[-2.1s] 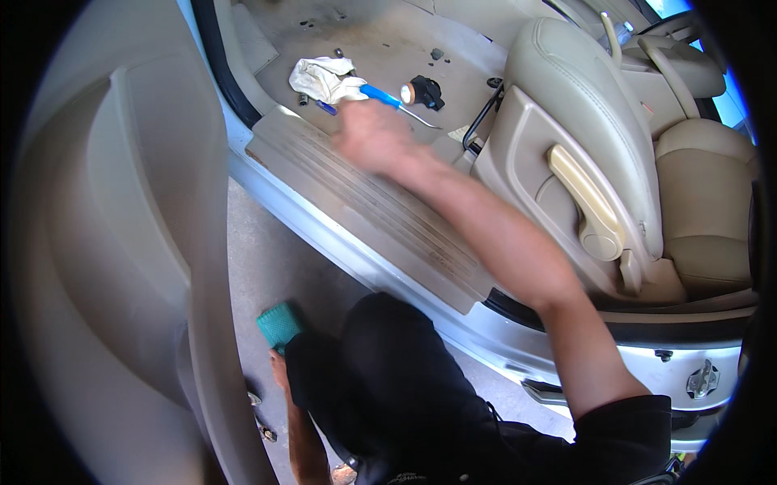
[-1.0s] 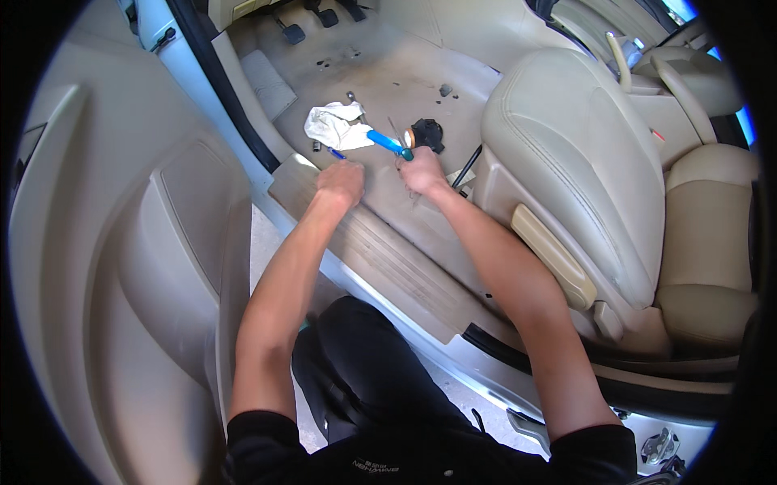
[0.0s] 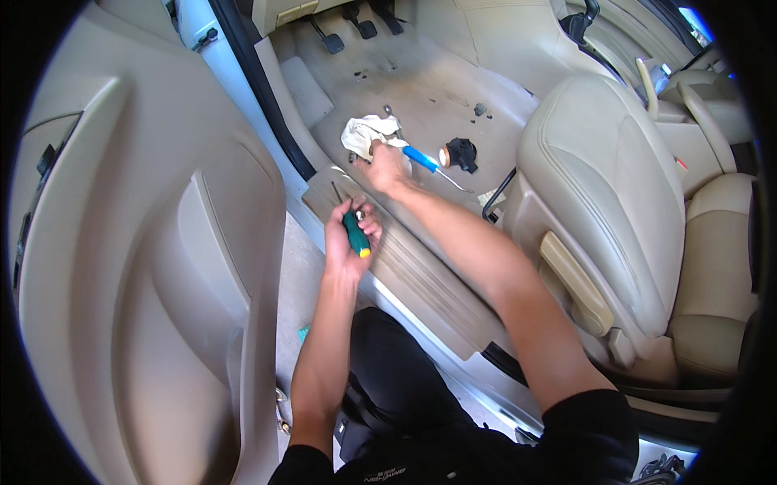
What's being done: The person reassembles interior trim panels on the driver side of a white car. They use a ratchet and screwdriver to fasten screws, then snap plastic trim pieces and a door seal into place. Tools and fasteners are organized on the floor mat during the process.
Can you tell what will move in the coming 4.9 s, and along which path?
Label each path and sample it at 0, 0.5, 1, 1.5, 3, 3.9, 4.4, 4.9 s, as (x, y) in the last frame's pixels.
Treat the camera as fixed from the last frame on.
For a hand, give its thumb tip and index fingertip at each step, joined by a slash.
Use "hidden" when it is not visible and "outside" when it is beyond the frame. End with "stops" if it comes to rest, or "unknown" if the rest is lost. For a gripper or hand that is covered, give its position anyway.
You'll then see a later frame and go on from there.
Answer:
green-handled screwdriver: (353, 229) (356, 252) (351, 262) (337, 277) (338, 315) (339, 295) (329, 261) (335, 278)
blue-handled trim clip tool: (426, 162) (426, 162) (426, 162) (426, 162) (426, 162) (426, 162) (426, 162) (410, 156)
white cloth: (369, 132) (369, 132) (369, 132) (369, 132) (366, 142) (413, 212) stops
chrome ratchet wrench: (391, 115) (391, 115) (391, 115) (391, 115) hidden (397, 117) (367, 166) (325, 242)
small dark blue screwdriver: hidden hidden hidden hidden (335, 297) (344, 280) hidden hidden
chrome socket: (361, 215) (372, 247) (366, 256) (354, 259) hidden hidden hidden hidden
left hand: (349, 201)/(360, 201) (353, 228)/(365, 216) (346, 235)/(359, 224) (328, 249)/(355, 216) (328, 270)/(337, 277) (324, 254)/(342, 251) (320, 222)/(331, 224) (315, 235)/(339, 235)
right hand: (357, 161)/(374, 151) (353, 157)/(355, 144) (346, 144)/(352, 134) (345, 161)/(353, 154) (362, 128)/(364, 112) (377, 137)/(382, 133) (378, 176)/(383, 172) (416, 162)/(415, 153)

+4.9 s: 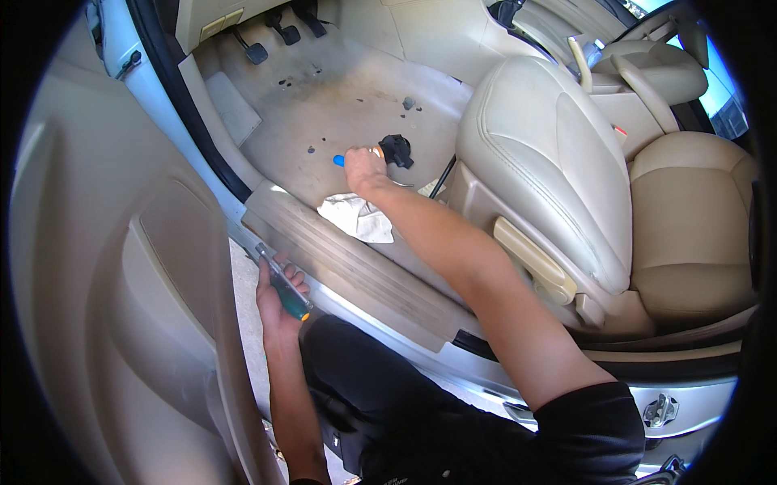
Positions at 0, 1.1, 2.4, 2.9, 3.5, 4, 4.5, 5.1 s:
green-handled screwdriver: (290, 298) (317, 357) (333, 365) hidden hidden hidden hidden (331, 364)
blue-handled trim clip tool: (344, 160) (286, 320) (305, 333) (272, 304) (278, 335) (293, 333) (293, 343) (294, 336)
white cloth: (357, 217) (357, 217) (358, 234) (317, 306) (320, 347) (335, 353) (328, 358) (324, 302)
black headlamp: (393, 150) (393, 150) (378, 233) (318, 212) (394, 238) (364, 335) (401, 376) (380, 333)
chrome ratchet wrench: (273, 264) (307, 329) (329, 343) hidden hidden hidden hidden (319, 345)
chrome socket extension: hidden hidden hidden (367, 225) (368, 230) (351, 268) (330, 320) hidden
left hand: (261, 258)/(285, 254) (306, 311)/(306, 317) (320, 322)/(332, 308) (290, 306)/(302, 283) (290, 340)/(306, 321) (308, 334)/(320, 317) (312, 338)/(323, 321) (303, 324)/(310, 305)
right hand: (351, 165)/(348, 156) (317, 149)/(318, 145) (351, 244)/(352, 227) (286, 186)/(299, 201) (373, 238)/(373, 231) (332, 322)/(338, 312) (333, 370)/(343, 329) (326, 308)/(325, 293)

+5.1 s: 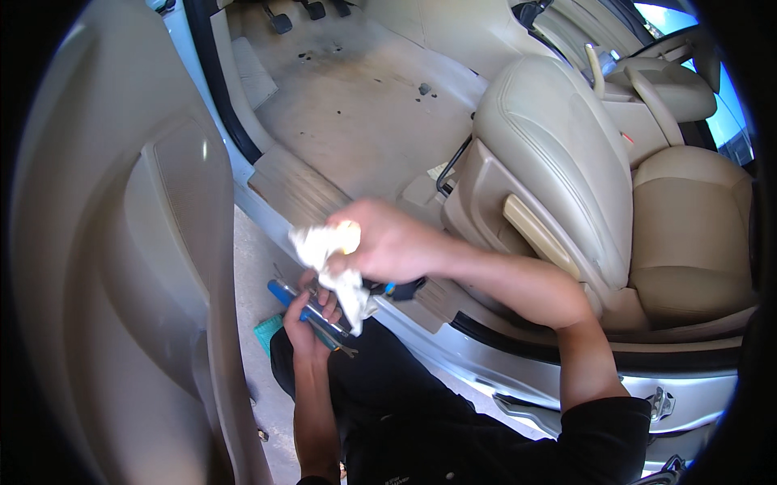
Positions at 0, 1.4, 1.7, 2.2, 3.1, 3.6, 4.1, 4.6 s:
blue-handled trim clip tool: (291, 302) (274, 399) (273, 398) (278, 391) hidden hidden hidden hidden
white cloth: (333, 261) (299, 398) (298, 399) (298, 409) hidden hidden (306, 438) (303, 456)
black headlamp: (396, 287) (300, 327) (312, 329) (307, 349) (296, 373) (246, 352) (332, 389) (312, 443)
teal plastic tool case: (268, 332) (283, 347) (292, 359) (307, 384) (289, 411) (275, 439) (279, 450) (284, 476)
left hand: (301, 292)/(310, 274) (280, 396)/(290, 393) (282, 397)/(290, 394) (292, 396)/(292, 386) (280, 417)/(282, 411) (276, 427)/(279, 420) (267, 438)/(270, 433) (276, 461)/(280, 458)
right hand: (332, 269)/(331, 255) (278, 331)/(280, 312) (285, 339)/(291, 330) (288, 368)/(295, 357) (264, 387)/(279, 377) (228, 371)/(225, 369) (311, 392)/(303, 389) (317, 471)/(322, 470)

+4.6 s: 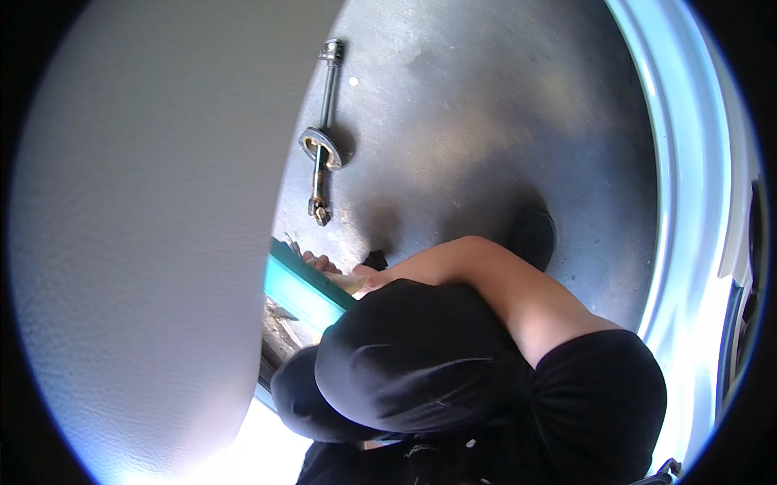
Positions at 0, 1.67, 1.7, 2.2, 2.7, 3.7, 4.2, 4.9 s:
white cloth: (348, 283) (394, 283) (396, 283) (399, 276) (398, 279) (399, 281) (388, 281) hidden
black headlamp: (374, 261) (426, 173) (427, 173) (399, 230) (393, 192) (387, 222) (357, 96) (460, 241)
teal plastic tool case: (306, 289) (351, 285) (353, 284) (354, 276) (355, 277) (354, 278) (341, 281) (377, 292)
metal steering shaft: (324, 133) (324, 133) (324, 133) (324, 133) (324, 133) (324, 133) (338, 140) (414, 190)
left hand: (309, 265)/(316, 265) (343, 262)/(359, 259) (345, 261)/(361, 258) (345, 250)/(362, 242) (347, 254)/(362, 256) (346, 256)/(369, 256) (337, 259)/(361, 263) (396, 255)/(416, 267)
right hand: (350, 298)/(358, 298) (404, 205)/(397, 200) (402, 206)/(396, 201) (370, 251)/(366, 240) (373, 195)/(366, 190) (353, 232)/(351, 226) (328, 119)/(326, 114) (446, 228)/(440, 214)

